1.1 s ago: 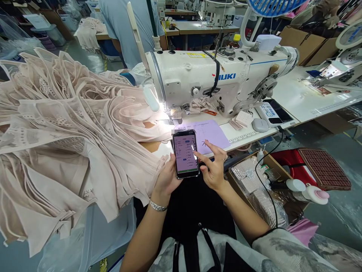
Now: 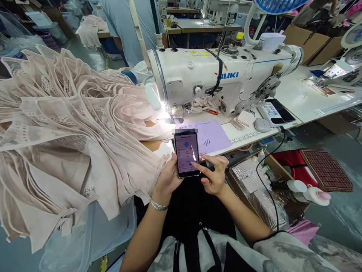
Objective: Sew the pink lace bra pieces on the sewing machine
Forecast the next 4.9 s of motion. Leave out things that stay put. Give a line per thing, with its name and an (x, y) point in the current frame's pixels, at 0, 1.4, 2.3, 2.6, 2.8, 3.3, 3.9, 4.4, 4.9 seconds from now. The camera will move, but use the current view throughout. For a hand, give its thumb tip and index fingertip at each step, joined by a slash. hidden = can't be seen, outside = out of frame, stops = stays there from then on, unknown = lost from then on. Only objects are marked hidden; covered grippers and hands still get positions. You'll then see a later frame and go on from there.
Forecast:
black smartphone: (187, 153) (187, 153) (186, 151) (210, 134) (215, 120) (214, 114) stops
purple paper ticket: (204, 138) (204, 138) (204, 138) (204, 138) (204, 138) (204, 138) (191, 153) outside (70, 244)
left hand: (176, 150)/(189, 146) (177, 149)/(188, 144) (180, 151)/(187, 144) (186, 158)/(190, 146) (192, 169)/(192, 153) (194, 170)/(191, 155) (198, 179)/(200, 167) (19, 261)/(13, 266) (56, 228)/(51, 227)
right hand: (203, 182)/(194, 161) (190, 173)/(184, 157) (177, 171)/(199, 144) (206, 146)/(223, 125) (213, 131)/(225, 115) (209, 124)/(218, 114) (205, 165)/(200, 165) (175, 185)/(172, 188) (182, 188)/(180, 184)

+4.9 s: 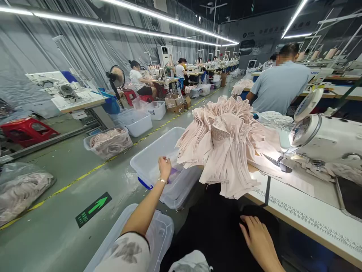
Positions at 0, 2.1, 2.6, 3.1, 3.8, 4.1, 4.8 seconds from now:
left hand: (179, 161)/(177, 159) outside (268, 171)/(272, 170) (272, 171)/(268, 172) (272, 168)/(268, 170) (272, 174)/(273, 173) (274, 177)/(276, 173)
right hand: (244, 222)/(242, 218) (288, 215)/(286, 218) (302, 178)/(304, 180) (288, 175)/(289, 181) (289, 175)/(288, 180) (283, 172)/(287, 179) (281, 171)/(284, 178)

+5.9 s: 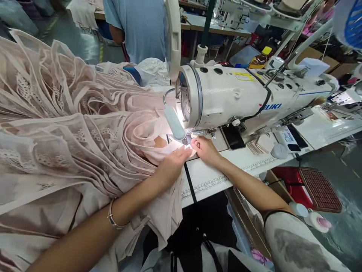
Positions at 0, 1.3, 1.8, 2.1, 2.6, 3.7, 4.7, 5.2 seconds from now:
left hand: (179, 156)/(189, 151) (188, 156)/(192, 149) (186, 155)/(191, 147) (186, 153)/(190, 146) (185, 153)/(190, 145) (180, 148)/(181, 148) (183, 151)/(183, 156) (180, 152)/(181, 154)
right hand: (192, 144)/(193, 148) (195, 146)/(185, 143) (201, 147)/(184, 143) (199, 146)/(184, 142) (194, 144)/(183, 140) (198, 148)/(185, 148) (199, 148)/(189, 152) (197, 151)/(187, 154)

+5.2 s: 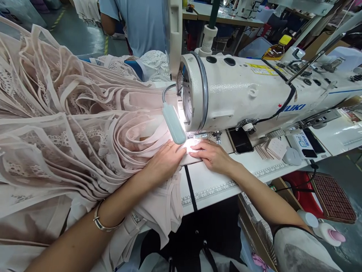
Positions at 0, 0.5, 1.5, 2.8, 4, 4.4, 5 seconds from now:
pink lace bra piece: (143, 155) (143, 153) (137, 151) (142, 133) stops
left hand: (181, 154)/(183, 156) (182, 153)/(184, 152) (184, 151)/(182, 147) (181, 143)/(184, 143) (179, 143)/(178, 137) (168, 141)/(167, 134) (131, 254)/(141, 267)
right hand: (200, 153)/(189, 156) (201, 151)/(188, 151) (200, 149)/(188, 145) (204, 150)/(189, 142) (200, 147)/(189, 143) (204, 147)/(194, 142) (178, 183)/(181, 179)

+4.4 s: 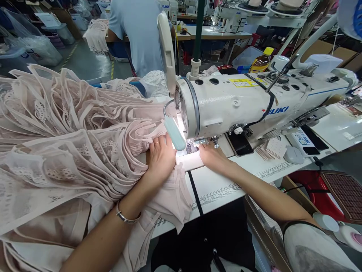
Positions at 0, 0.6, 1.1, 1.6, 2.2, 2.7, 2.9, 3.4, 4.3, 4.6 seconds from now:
pink lace bra piece: hidden (150, 175) (150, 171) (150, 166) (150, 165) (148, 165) (148, 166) stops
small pink fastener tab: hidden hidden hidden hidden (221, 163) (205, 155) (204, 155) (205, 156) (195, 157) (197, 158)
left hand: (171, 149)/(170, 143) (143, 260)/outside (171, 196)/(180, 196) (173, 183)/(189, 174) (190, 172)/(192, 168) (181, 165)/(188, 157) (179, 165)/(189, 157) (181, 165)/(189, 157) (184, 165)/(189, 156) (183, 168)/(196, 159)
right hand: (206, 152)/(195, 148) (183, 189)/(186, 185) (196, 209)/(192, 211) (255, 154)/(252, 153) (225, 164)/(220, 165) (210, 147)/(215, 147) (201, 164)/(207, 156) (207, 151)/(214, 145) (198, 152)/(196, 153) (197, 151)/(197, 155)

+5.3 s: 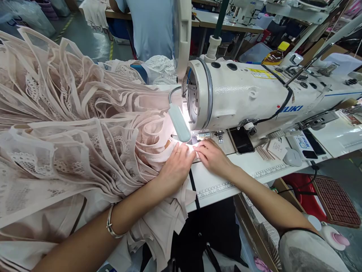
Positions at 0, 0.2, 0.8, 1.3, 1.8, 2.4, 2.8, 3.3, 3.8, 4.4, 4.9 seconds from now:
left hand: (185, 158)/(192, 154) (188, 159)/(191, 158) (192, 157)/(196, 149) (191, 156)/(195, 147) (190, 155)/(195, 146) (183, 151)/(184, 153) (183, 150)/(187, 149) (187, 152)/(189, 154) (185, 152)/(188, 154) (180, 153)/(188, 151) (185, 152)/(186, 146)
right hand: (198, 151)/(193, 151) (199, 151)/(191, 152) (204, 147)/(189, 143) (201, 146)/(190, 142) (200, 146)/(190, 144) (204, 148)/(193, 147) (204, 149)/(192, 148) (205, 147)/(194, 150) (202, 152)/(193, 157) (203, 151)/(190, 153) (203, 151)/(190, 148)

